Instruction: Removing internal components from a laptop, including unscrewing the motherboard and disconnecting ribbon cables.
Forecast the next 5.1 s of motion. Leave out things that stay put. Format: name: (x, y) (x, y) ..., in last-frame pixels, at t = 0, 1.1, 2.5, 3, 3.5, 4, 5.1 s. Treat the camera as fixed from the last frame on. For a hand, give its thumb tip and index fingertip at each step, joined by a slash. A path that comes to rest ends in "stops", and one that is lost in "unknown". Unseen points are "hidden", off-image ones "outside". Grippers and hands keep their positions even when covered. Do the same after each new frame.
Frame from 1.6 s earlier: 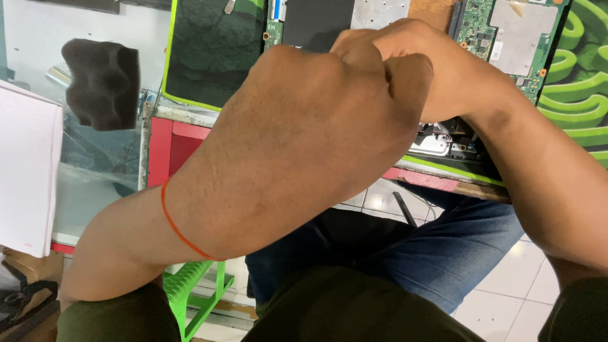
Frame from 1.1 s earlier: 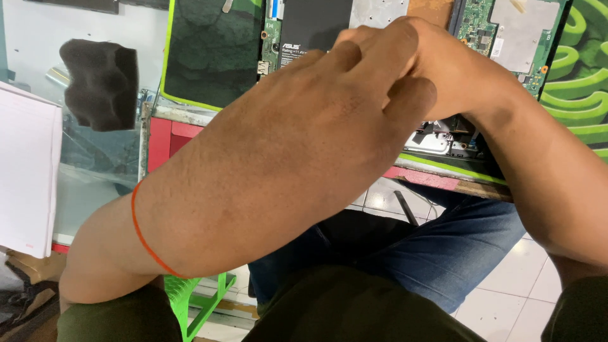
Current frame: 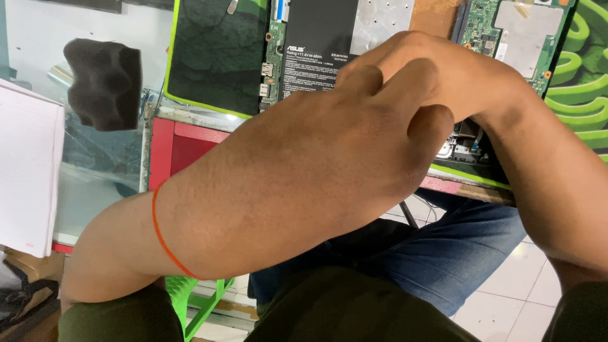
lime green screwdriver: hidden hidden hidden hidden (338, 103) (275, 75) (315, 106)
left hand: (370, 135)/(395, 123) (403, 119)/(391, 112) (383, 123)/(399, 129) (350, 105)/(359, 110) (340, 94)/(298, 103) (296, 76)/(289, 68) (337, 124)/(326, 107)
right hand: (385, 103)/(363, 104) (393, 109)/(394, 107) (392, 114)/(401, 119) (382, 103)/(390, 122) (354, 133)/(354, 88) (340, 117)/(350, 111) (343, 118)/(347, 109)

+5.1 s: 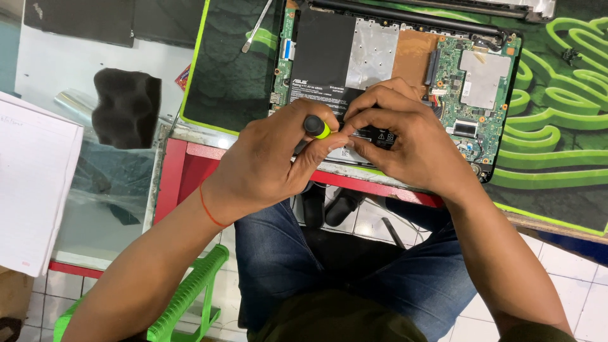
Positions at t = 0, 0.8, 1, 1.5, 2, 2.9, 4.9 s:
lime green screwdriver: (321, 130) (307, 137) (307, 133) (288, 115) (290, 112) (260, 107) (266, 108)
left hand: (339, 144)/(330, 131) (331, 147)/(323, 125) (318, 134)/(309, 123) (279, 93)/(283, 99) (279, 79)/(285, 94) (238, 59)/(260, 83) (249, 65)/(269, 89)
right hand: (340, 142)/(344, 135) (344, 159)/(346, 133) (351, 152)/(355, 139) (585, 57)/(595, 54) (584, 53)/(584, 44) (343, 150)/(351, 88) (385, 23)/outside

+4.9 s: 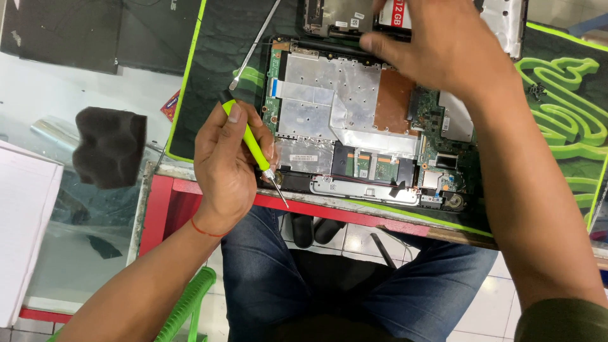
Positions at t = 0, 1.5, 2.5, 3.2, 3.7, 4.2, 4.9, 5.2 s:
lime green screwdriver: (255, 149) (189, 69) (283, 90) (268, 84) (224, 73) (210, 89) hidden hidden
white ribbon cable with blue tip: (338, 119) (338, 129) hidden (292, 94) (339, 135) (269, 88) hidden hidden
left hand: (237, 110)/(258, 129) (192, 45)/(161, 12) (275, 100)/(267, 104) (278, 94)/(248, 102) (236, 71)/(200, 88) (216, 67)/(206, 76) (254, 67)/(238, 47) (226, 101)/(249, 94)
right hand: (368, 64)/(377, 44) (299, 102)/(301, 90) (296, 98)/(299, 89) (293, 104)/(295, 84) (288, 88)/(316, 97) (274, 91)/(271, 74) (264, 105)/(264, 97) (291, 103)/(288, 105)

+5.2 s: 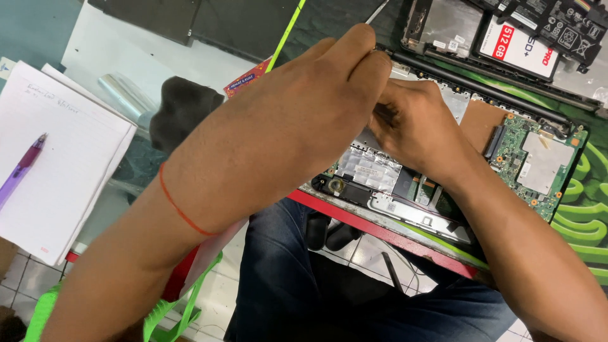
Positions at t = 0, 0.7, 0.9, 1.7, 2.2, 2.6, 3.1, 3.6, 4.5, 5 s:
lime green screwdriver: hidden hidden hidden hidden hidden hidden hidden hidden (360, 113) (385, 143)
narrow green circuit board: (347, 129) (347, 129) (347, 129) (347, 129) (347, 129) (347, 129) (347, 129) (347, 129) (347, 129) (374, 87)
left hand: (328, 99)/(356, 99) (335, 66)/(351, 83) (332, 92)/(342, 111) (355, 90)/(378, 95) (351, 88)/(372, 96) (359, 89)/(367, 104) (357, 81)/(348, 115) (353, 56)/(363, 77) (359, 138)/(335, 122) (339, 128)/(343, 149)
right hand: (369, 111)/(366, 112) (359, 102)/(378, 118) (360, 98)/(377, 120) (374, 108)/(398, 117) (375, 107)/(403, 116) (374, 106)/(403, 115) (363, 109)/(394, 118) (356, 110)/(379, 108) (425, 40)/(430, 42) (490, 16)/(484, 2)

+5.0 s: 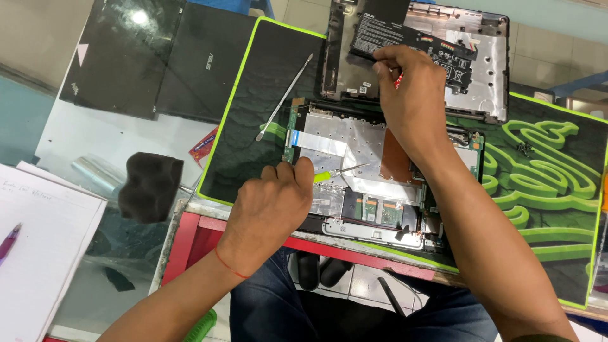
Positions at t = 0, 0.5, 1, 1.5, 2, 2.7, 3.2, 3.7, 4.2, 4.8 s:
lime green screwdriver: (325, 176) (254, 152) (243, 149) (263, 157) (285, 212) (178, 130) (275, 165) (352, 223) (364, 180) (356, 167)
narrow green circuit board: (291, 138) (279, 172) (300, 160) (298, 156) (302, 126) (291, 106) (387, 62) (432, 82) (440, 86) (440, 86)
left hand: (284, 171)/(291, 187) (257, 183)/(243, 187) (273, 161)/(242, 180) (287, 166)/(267, 169) (271, 181)/(282, 159) (229, 121)/(231, 118) (292, 161)/(296, 144) (351, 197)/(374, 183) (346, 175)/(366, 173) (359, 167)/(367, 160)
right hand: (379, 68)/(372, 59) (329, 100)/(339, 109) (346, 82)/(345, 94) (329, 109)/(331, 104) (348, 78)/(350, 82) (341, 77)/(341, 81) (441, 51)/(440, 62) (474, 87)/(473, 95) (528, 149)/(531, 140) (408, 196)/(422, 195)

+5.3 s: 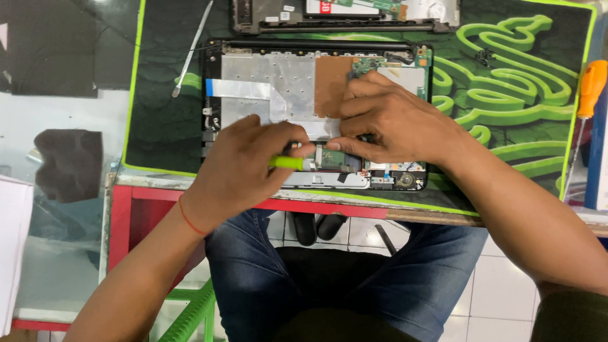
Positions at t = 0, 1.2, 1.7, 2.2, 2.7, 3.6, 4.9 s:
lime green screwdriver: (293, 163) (426, 165) (413, 159) (409, 180) (408, 189) (394, 135) (387, 152)
left hand: (300, 147)/(309, 144) (379, 153)/(386, 169) (392, 155)/(384, 150) (378, 159)/(381, 169) (390, 176)/(390, 174) (405, 142)/(394, 135) (386, 154)/(394, 150)
right hand: (328, 141)/(361, 142) (414, 27)/(377, 77) (408, 31)/(376, 79) (408, 31)/(374, 81) (406, 34)/(374, 81) (431, 147)/(436, 144) (415, 157)/(415, 153)

